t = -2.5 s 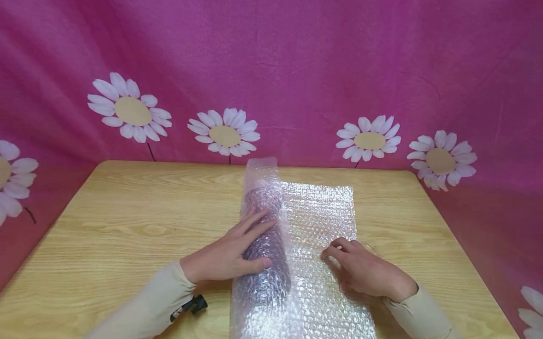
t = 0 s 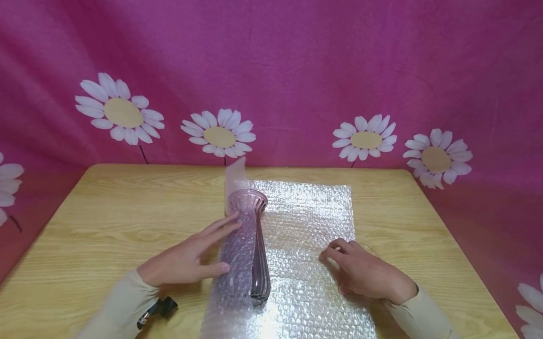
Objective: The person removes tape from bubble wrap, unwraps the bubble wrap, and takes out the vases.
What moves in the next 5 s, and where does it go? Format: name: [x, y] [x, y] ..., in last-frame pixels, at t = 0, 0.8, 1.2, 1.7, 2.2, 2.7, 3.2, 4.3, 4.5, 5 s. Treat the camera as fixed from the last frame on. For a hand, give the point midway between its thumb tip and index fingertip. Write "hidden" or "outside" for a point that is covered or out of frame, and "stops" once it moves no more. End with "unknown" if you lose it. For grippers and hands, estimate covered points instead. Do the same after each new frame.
bubble wrap sheet: [286, 259] [283, 260] [281, 261] [278, 262] [268, 261] [262, 261] stops
left hand: [242, 241] [236, 237] [231, 234] [223, 228] [216, 219] [222, 207] [239, 208] [248, 214] [246, 213] [243, 219]

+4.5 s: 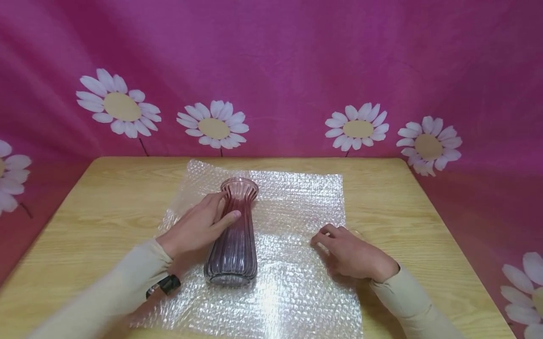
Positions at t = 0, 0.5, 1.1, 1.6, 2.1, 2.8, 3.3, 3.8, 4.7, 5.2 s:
left hand: [238, 202] [237, 207] [240, 207] [242, 208] [243, 209] [250, 209] [250, 207] stops

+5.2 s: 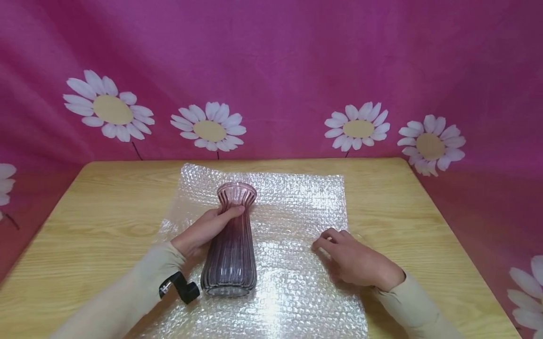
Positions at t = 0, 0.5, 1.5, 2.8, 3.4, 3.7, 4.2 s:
ribbed purple glass vase: [232, 241] [231, 241] [230, 242] [236, 242] [243, 244] [246, 245] [250, 246]
left hand: [247, 208] [248, 210] [247, 209] [249, 203] [255, 203] [259, 203] [261, 204]

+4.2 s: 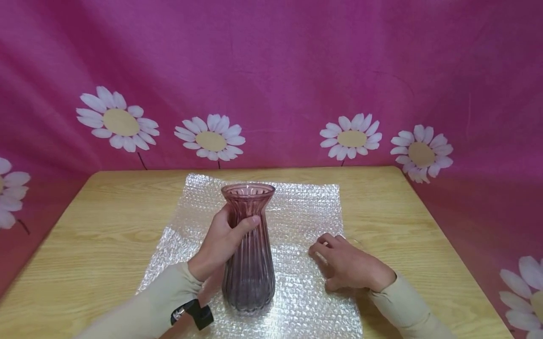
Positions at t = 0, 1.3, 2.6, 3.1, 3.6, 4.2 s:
left hand: [259, 209] [275, 219] [275, 239] stops

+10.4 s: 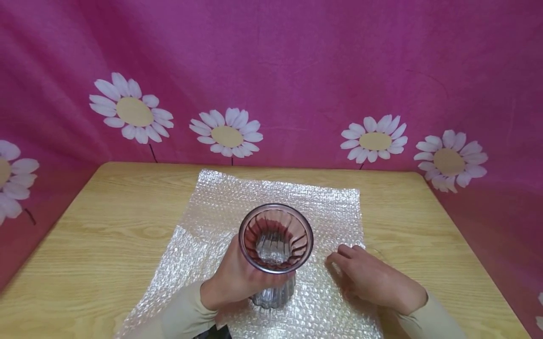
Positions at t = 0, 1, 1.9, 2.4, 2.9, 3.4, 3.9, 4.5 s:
ribbed purple glass vase: [274, 259] [271, 257] [266, 252] [263, 250] [260, 248] [259, 246] [256, 244] [249, 245]
left hand: [291, 249] [289, 247] [282, 238] [278, 235] [274, 232] [274, 230] [273, 232] [264, 230]
right hand: [336, 271] [341, 269] [343, 264] stops

